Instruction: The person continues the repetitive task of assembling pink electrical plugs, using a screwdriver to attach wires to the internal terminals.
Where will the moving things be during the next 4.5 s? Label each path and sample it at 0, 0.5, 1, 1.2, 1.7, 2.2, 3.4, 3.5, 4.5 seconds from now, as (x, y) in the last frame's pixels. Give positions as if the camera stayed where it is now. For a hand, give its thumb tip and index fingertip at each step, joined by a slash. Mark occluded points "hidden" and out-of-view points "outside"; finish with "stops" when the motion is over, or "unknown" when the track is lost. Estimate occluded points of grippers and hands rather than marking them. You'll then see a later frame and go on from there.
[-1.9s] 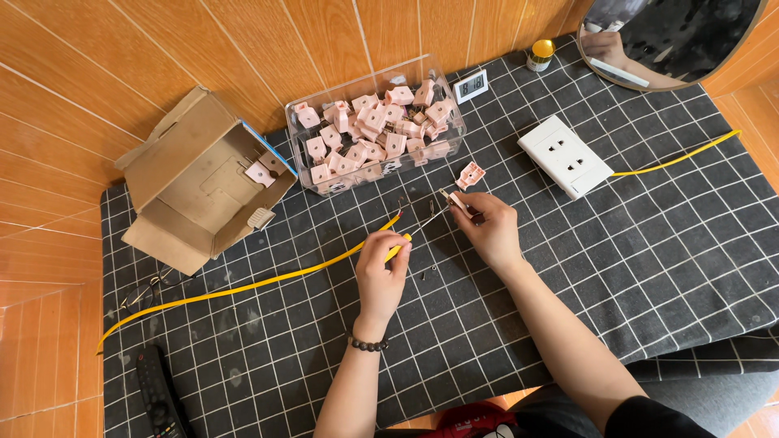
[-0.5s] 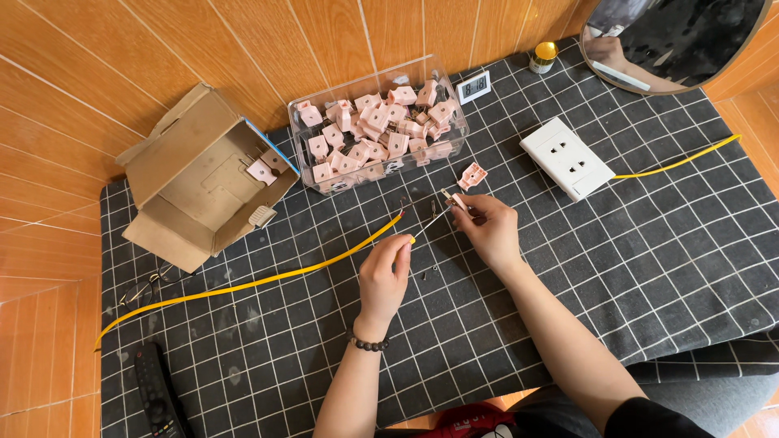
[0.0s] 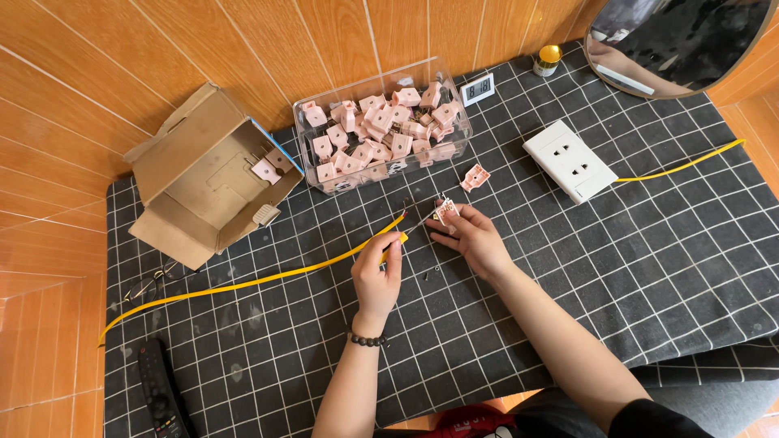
yellow and blue screwdriver: (402, 238) (385, 246) (388, 263) (385, 262) (388, 265) (399, 274) (408, 280) (408, 279) (399, 237)
pink plug body with prongs: (447, 213) (463, 206) (443, 234) (442, 238) (445, 227) (438, 234) (433, 251) (433, 250) (467, 199)
left hand: (397, 241)/(399, 232) (400, 239)/(389, 230) (410, 243)/(414, 234) (411, 243)/(417, 234) (410, 243)/(414, 237) (407, 244)/(412, 233) (411, 251)/(421, 247) (411, 251)/(422, 246) (403, 244)/(394, 236)
right hand: (448, 210)/(441, 211) (466, 200)/(453, 201) (443, 229)/(429, 234) (441, 233)/(427, 239) (445, 223)/(435, 227) (434, 231)/(428, 234) (427, 255)/(423, 250) (427, 255)/(423, 251) (461, 199)/(463, 196)

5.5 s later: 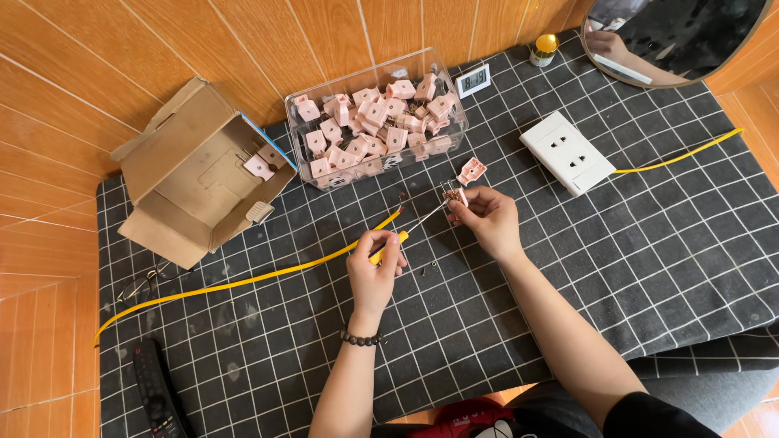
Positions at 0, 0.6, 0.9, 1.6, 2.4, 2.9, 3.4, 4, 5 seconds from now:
yellow and blue screwdriver: (402, 237) (404, 231) (406, 229) (406, 234) (407, 230) (398, 228) (380, 229) stops
pink plug body with prongs: (458, 198) (458, 197) (456, 199) (456, 198) (453, 201) (458, 196) (442, 207) (452, 202) (434, 221)
pink plug cover: (471, 170) (471, 170) (471, 170) (471, 170) (471, 170) (466, 171) (419, 229) (418, 235) (422, 238)
left hand: (395, 237)/(398, 241) (404, 239)/(404, 226) (402, 238)/(401, 224) (394, 236)/(397, 225) (406, 241)/(414, 235) (391, 240)/(396, 235) (415, 243)/(419, 233) (422, 249)/(418, 248) (433, 252)/(414, 218)
right hand: (448, 204)/(452, 198) (449, 205)/(455, 197) (447, 204)/(453, 197) (450, 206)/(454, 198) (447, 208)/(451, 201) (455, 203)/(461, 196) (442, 205)/(435, 206) (455, 199)/(443, 203) (429, 220)/(423, 224)

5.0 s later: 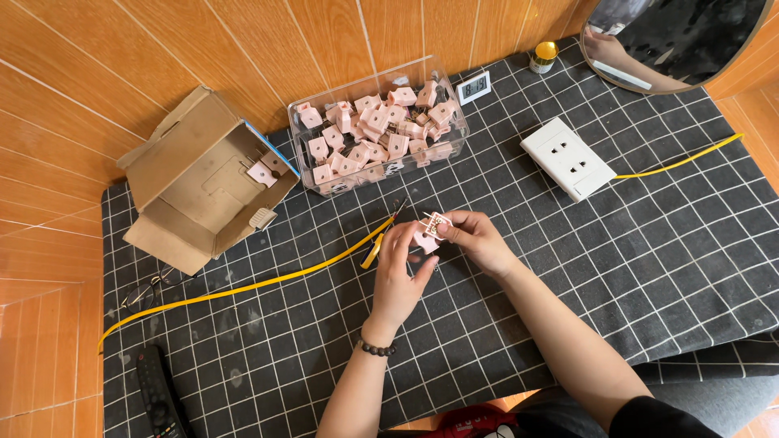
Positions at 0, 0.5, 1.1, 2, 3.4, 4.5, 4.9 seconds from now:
pink plug body with prongs: (437, 225) (435, 222) (427, 235) (425, 235) (415, 237) (394, 235) (394, 236)
pink plug cover: (425, 242) (412, 235) (420, 238) (423, 233) (415, 236) (394, 235) (394, 236)
left hand: (435, 256)/(416, 222) (422, 253)/(400, 223) (429, 255)/(407, 225) (435, 255)/(417, 226) (412, 243)/(391, 221) (392, 238)/(362, 219) (393, 238)/(366, 219)
right hand: (432, 224)/(425, 228) (433, 221)/(426, 220) (433, 220)/(415, 221) (417, 242)/(411, 222) (412, 255)/(409, 231) (433, 266)/(433, 262) (442, 248)/(444, 242)

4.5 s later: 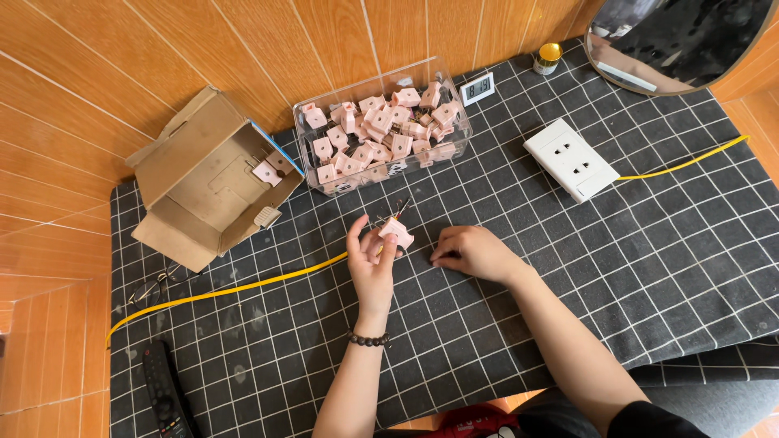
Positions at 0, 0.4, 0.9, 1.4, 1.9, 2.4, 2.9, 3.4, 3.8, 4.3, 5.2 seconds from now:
yellow and blue screwdriver: (380, 248) (380, 248) (380, 248) (380, 248) (380, 248) (390, 239) (408, 250) (414, 253) (412, 248) stops
pink plug body with prongs: (396, 234) (396, 234) (427, 247) (426, 247) (430, 230) (472, 193) (468, 194) (463, 199) (459, 201) stops
pink plug cover: (396, 234) (396, 234) (427, 247) (426, 247) (430, 230) (472, 193) (468, 194) (463, 199) (459, 201) stops
left hand: (393, 237)/(364, 217) (395, 236)/(368, 218) (424, 251)/(404, 221) (421, 252)/(399, 217) (405, 246)/(391, 226) (381, 247)/(382, 231) (416, 256)/(410, 242) (420, 258)/(416, 245) (418, 254)/(411, 242) (414, 249)/(418, 239) (412, 247)/(407, 231)
right hand: (434, 265)/(434, 261) (443, 247)/(446, 241) (429, 238)/(430, 243) (431, 238)/(427, 246) (434, 236)/(428, 230) (474, 200)/(468, 195) (468, 204)/(467, 196) (463, 210)/(465, 198) (453, 216)/(463, 202) stops

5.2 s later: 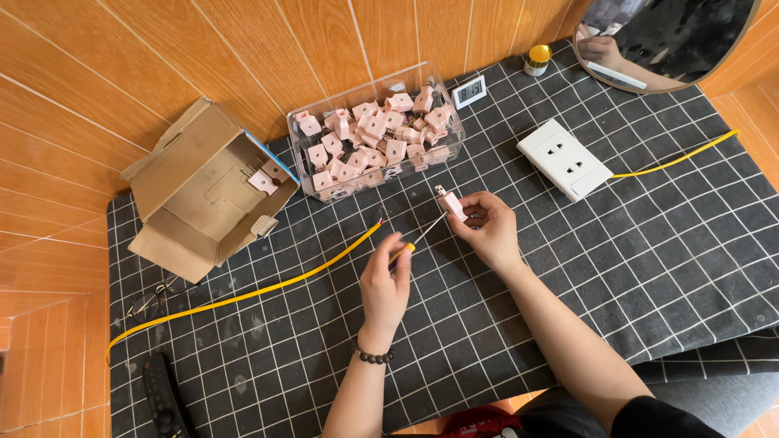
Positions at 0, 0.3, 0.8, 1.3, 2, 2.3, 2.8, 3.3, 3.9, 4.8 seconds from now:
pink plug body with prongs: (452, 206) (451, 206) (452, 207) (452, 204) (452, 204) (451, 205) (457, 202) (459, 207) (461, 209) (475, 194)
pink plug cover: (452, 206) (451, 206) (452, 207) (452, 204) (452, 204) (451, 205) (457, 202) (459, 207) (461, 209) (475, 194)
left hand: (407, 251)/(402, 235) (402, 252)/(395, 234) (406, 250)/(404, 232) (404, 247)/(401, 232) (408, 249)/(408, 238) (396, 248)/(400, 238) (412, 252)/(408, 239) (414, 258)/(413, 239) (414, 256)/(424, 247) (418, 255)/(416, 244)
right hand: (448, 218)/(459, 205) (448, 218)/(458, 206) (449, 218)/(459, 206) (450, 216)/(459, 203) (449, 215)/(458, 204) (449, 218)/(459, 204) (453, 217)/(462, 201) (458, 222)/(464, 206) (455, 221)/(463, 206) (467, 205)/(478, 192)

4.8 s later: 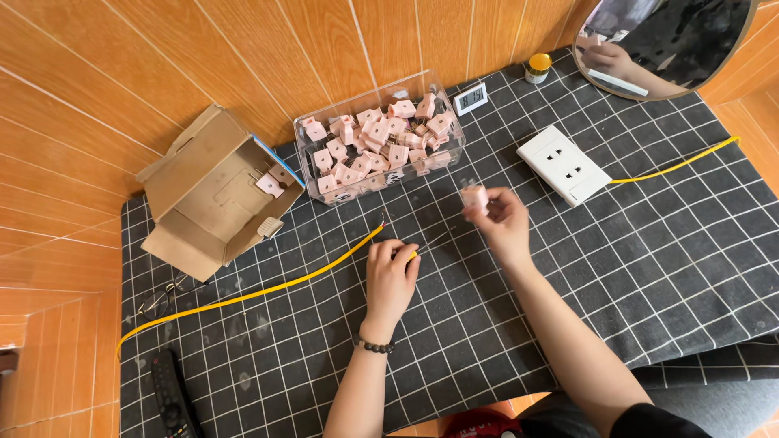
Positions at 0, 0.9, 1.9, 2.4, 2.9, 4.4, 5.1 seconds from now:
yellow and blue screwdriver: (413, 254) (405, 263) (406, 262) (407, 262) (408, 261) (401, 250) (389, 250)
pink plug body with prongs: (475, 198) (250, 203) (254, 198) stops
pink plug cover: (475, 198) (250, 203) (254, 198) stops
left hand: (419, 258)/(417, 248) (254, 207)/(242, 201) (332, 159)/(335, 153) (359, 145)/(352, 150) (362, 144)/(349, 143) (389, 255)/(398, 243) (394, 256)/(387, 242)
right hand: (467, 209)/(478, 196) (416, 263)/(412, 257) (418, 259)/(413, 256) (418, 256)/(414, 254) (418, 254)/(414, 252) (473, 204)/(447, 190) (464, 206)/(446, 203)

